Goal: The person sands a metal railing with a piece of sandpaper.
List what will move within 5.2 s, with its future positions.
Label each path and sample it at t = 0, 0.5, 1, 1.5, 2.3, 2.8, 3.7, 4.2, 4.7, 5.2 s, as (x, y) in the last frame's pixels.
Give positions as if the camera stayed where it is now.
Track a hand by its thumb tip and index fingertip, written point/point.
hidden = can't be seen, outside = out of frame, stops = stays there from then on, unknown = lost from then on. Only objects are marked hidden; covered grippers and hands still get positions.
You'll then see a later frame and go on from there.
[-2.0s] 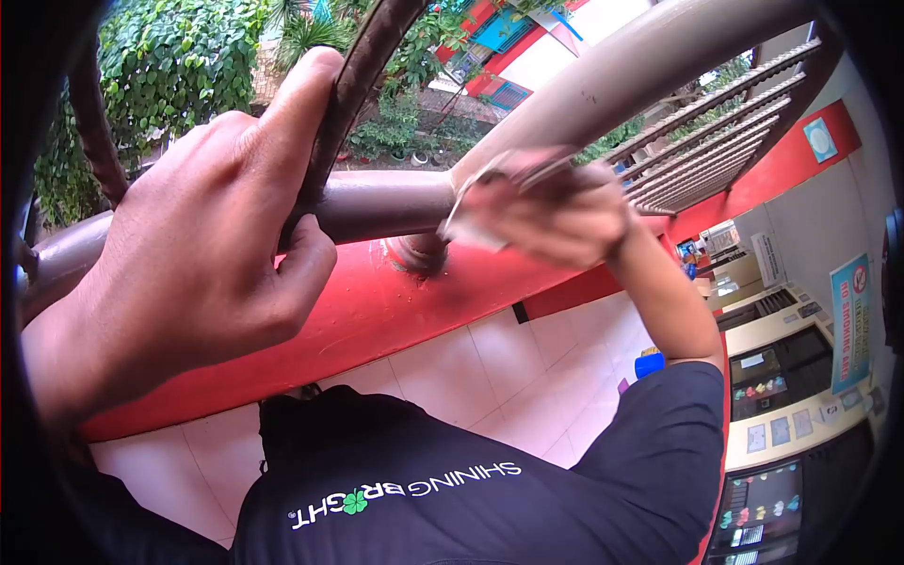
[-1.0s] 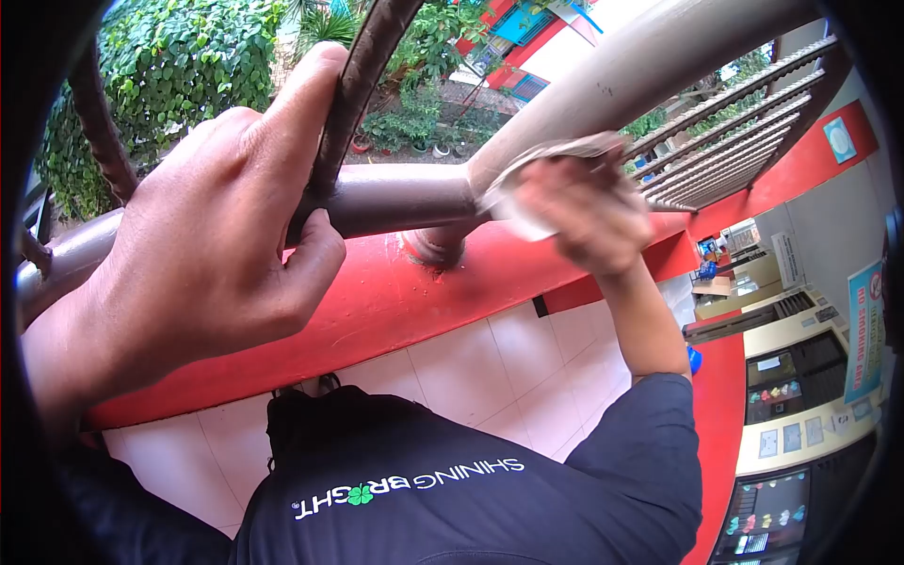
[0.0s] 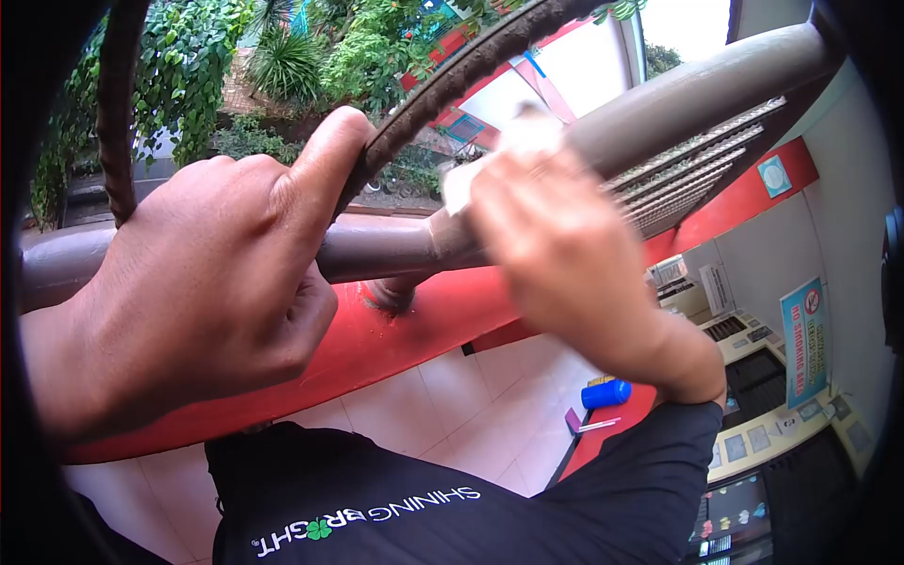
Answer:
brown sandpaper piece: (487, 162) (670, 269) (593, 171) (597, 184) (591, 202) (534, 332) (521, 323) (630, 145) (567, 174) (500, 211)
left hand: (271, 271)/(323, 119) (276, 282)/(322, 116) (317, 255)/(338, 117) (329, 256)/(321, 129) (340, 217)/(325, 139) (338, 147)/(293, 202) (537, 331)/(498, 306) (684, 157)/(666, 113) (604, 178)/(573, 148) (524, 224)/(506, 196)
right hand: (509, 217)/(486, 182) (680, 296)/(675, 271) (590, 198)/(575, 164) (565, 218)/(605, 176) (565, 228)/(601, 197) (533, 335)/(534, 323) (523, 321)/(511, 298) (554, 310)/(551, 281) (598, 285)/(614, 240) (534, 283)/(562, 214)

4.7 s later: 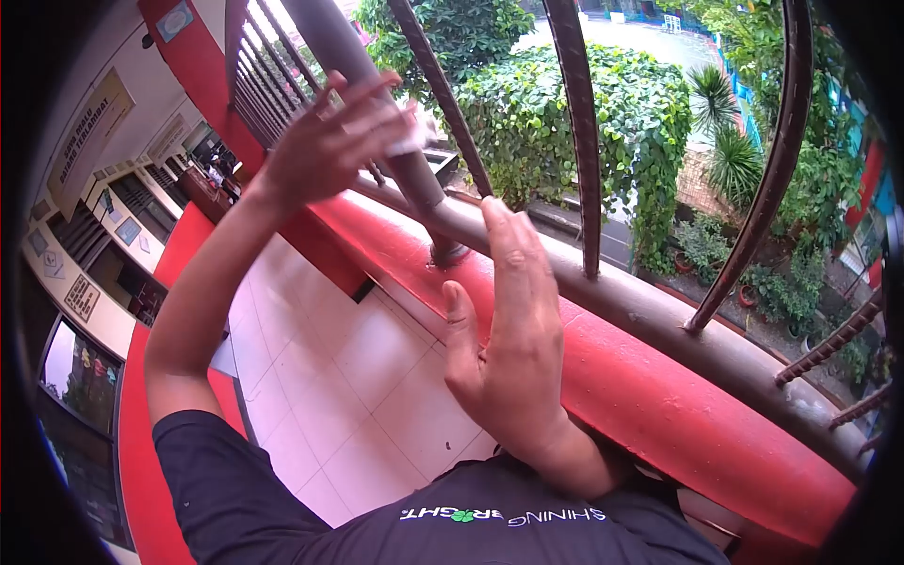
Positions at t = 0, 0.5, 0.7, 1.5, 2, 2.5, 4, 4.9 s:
brown sandpaper piece: (404, 134) (441, 182) (379, 73) (439, 186) (387, 77) outside (423, 179) (433, 186)
left hand: (370, 127)/(410, 115) (408, 179)/(432, 168) (386, 101)/(396, 90) (413, 194)/(430, 175) (349, 87)/(383, 85) outside (388, 179)/(410, 165) (400, 191)/(419, 176)
right hand: (456, 282)/(485, 199) (467, 271)/(509, 188) (457, 279)/(508, 189) (448, 289)/(485, 197) (448, 291)/(482, 197) (444, 290)/(483, 199) (447, 297)/(476, 208) (449, 294)/(481, 207)

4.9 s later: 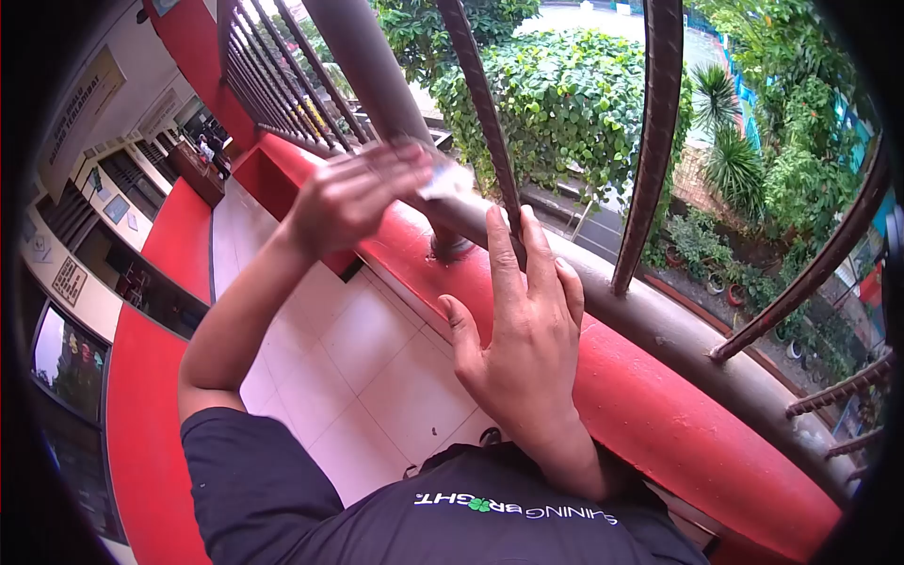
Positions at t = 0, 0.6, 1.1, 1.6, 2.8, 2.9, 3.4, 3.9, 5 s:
brown sandpaper piece: (442, 175) (423, 118) (434, 211) (440, 212) outside outside outside (378, 143) (457, 209)
left hand: (404, 179)/(427, 163) (361, 135)/(400, 113) (425, 234)/(434, 218) (435, 236)/(444, 211) outside outside outside (351, 143)/(364, 135) (299, 127)/(285, 111)
right hand: (459, 302)/(504, 208) (457, 301)/(503, 209) (450, 300)/(518, 205) (489, 294)/(560, 207) (474, 305)/(542, 209) (475, 306)/(544, 208) (478, 296)/(536, 208) (433, 258)/(451, 208) (451, 239)/(458, 196)

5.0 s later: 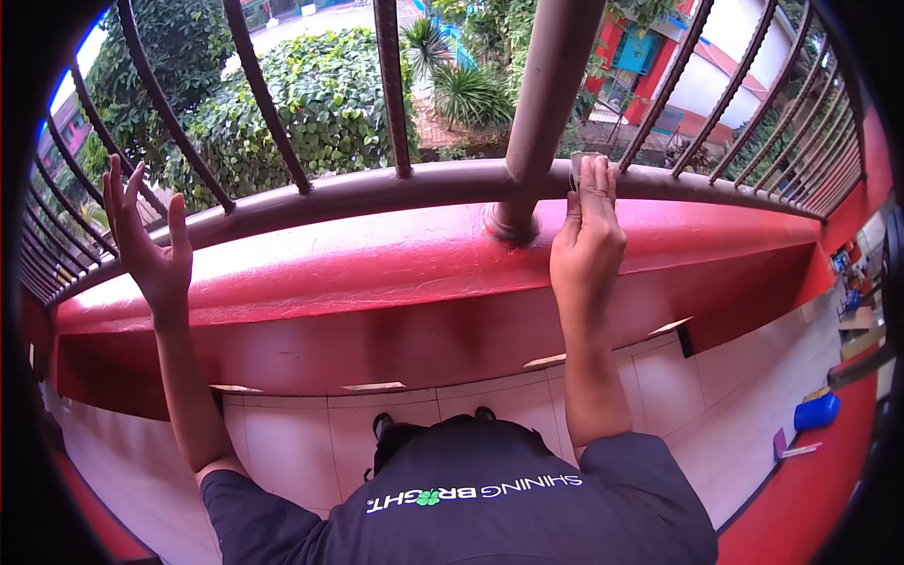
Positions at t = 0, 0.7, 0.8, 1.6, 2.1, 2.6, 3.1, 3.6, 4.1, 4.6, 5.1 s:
brown sandpaper piece: (583, 169) (477, 168) (434, 174) (497, 151) (500, 115) outside hidden outside (474, 73) (431, 174) (461, 157)
left hand: (169, 190)/(141, 162) (232, 274)/(219, 196) (232, 271)/(218, 195) (229, 271)/(220, 198) (234, 272)/(217, 198) (237, 277)/(222, 201) (236, 281)/(224, 202) (232, 281)/(220, 201) (233, 282)/(222, 198) stops
right hand: (582, 199)/(588, 156) (474, 207)/(475, 156) (438, 212)/(434, 166) (518, 162)/(513, 136) (539, 79)/(527, 50) outside unknown

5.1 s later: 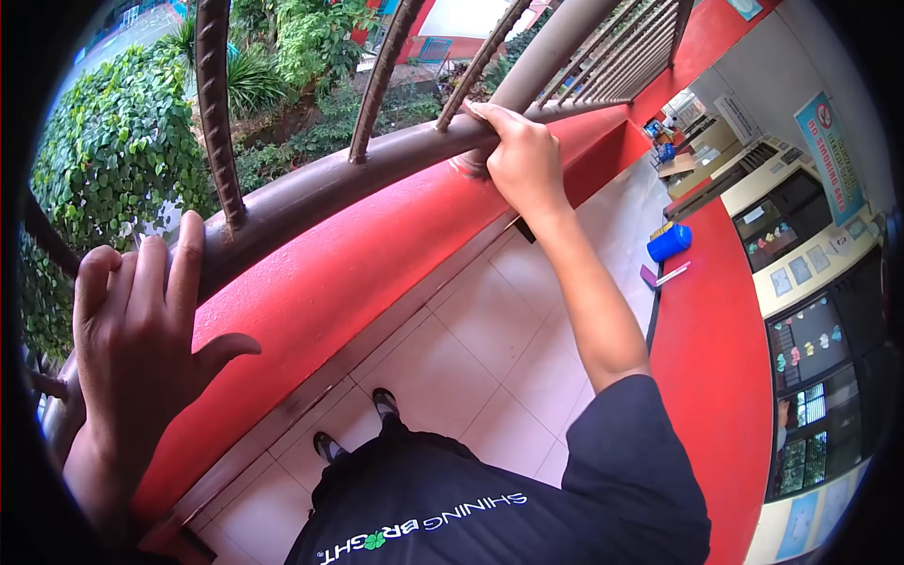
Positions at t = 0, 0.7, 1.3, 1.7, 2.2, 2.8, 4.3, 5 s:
brown sandpaper piece: (477, 112) (460, 140) (459, 137) (476, 111) (473, 111) (445, 147) (521, 346) (495, 444)
left hand: (255, 355)/(178, 218) (254, 353)/(176, 212) (255, 344)/(180, 217) (255, 342)/(179, 217) (248, 345)/(179, 218) (253, 342)/(180, 216) (297, 328)/(235, 262) (485, 444)/(473, 429)
right hand: (492, 137)/(471, 102) (474, 178)/(462, 115) (477, 185)/(466, 128) (491, 144)/(470, 99) (485, 147)/(462, 112) (449, 201)/(454, 130) (529, 339)/(517, 328) (498, 451)/(480, 434)

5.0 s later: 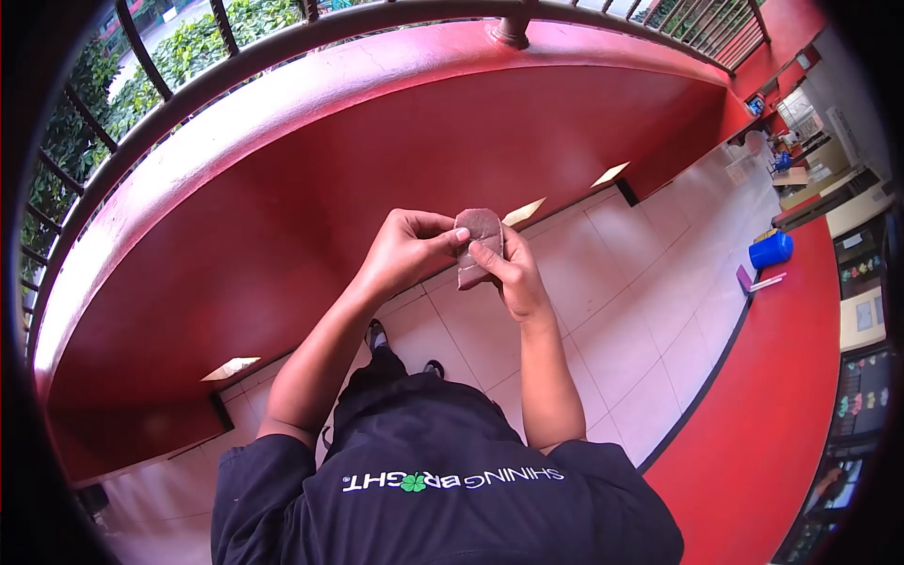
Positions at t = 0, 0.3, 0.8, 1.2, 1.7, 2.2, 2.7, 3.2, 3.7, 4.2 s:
brown sandpaper piece: (479, 243) (445, 183) (439, 131) (461, 111) (489, 8) (511, 5) (498, 17) (472, 6) (409, 6) outside
left hand: (464, 230)/(465, 228) (416, 176)/(427, 174) (402, 139)/(414, 142) (428, 104)/(419, 79) (269, 28)/outside (300, 37)/outside (352, 63)/outside (352, 61)/(297, 1) stops
right hand: (475, 241)/(465, 225) (442, 189)/(434, 177) (458, 137)/(446, 131) (449, 120)/(454, 97) (500, 25)/outside (518, 27)/(506, 0) (509, 27)/(498, 5) (475, 23)/outside (429, 18)/outside (428, 12)/outside

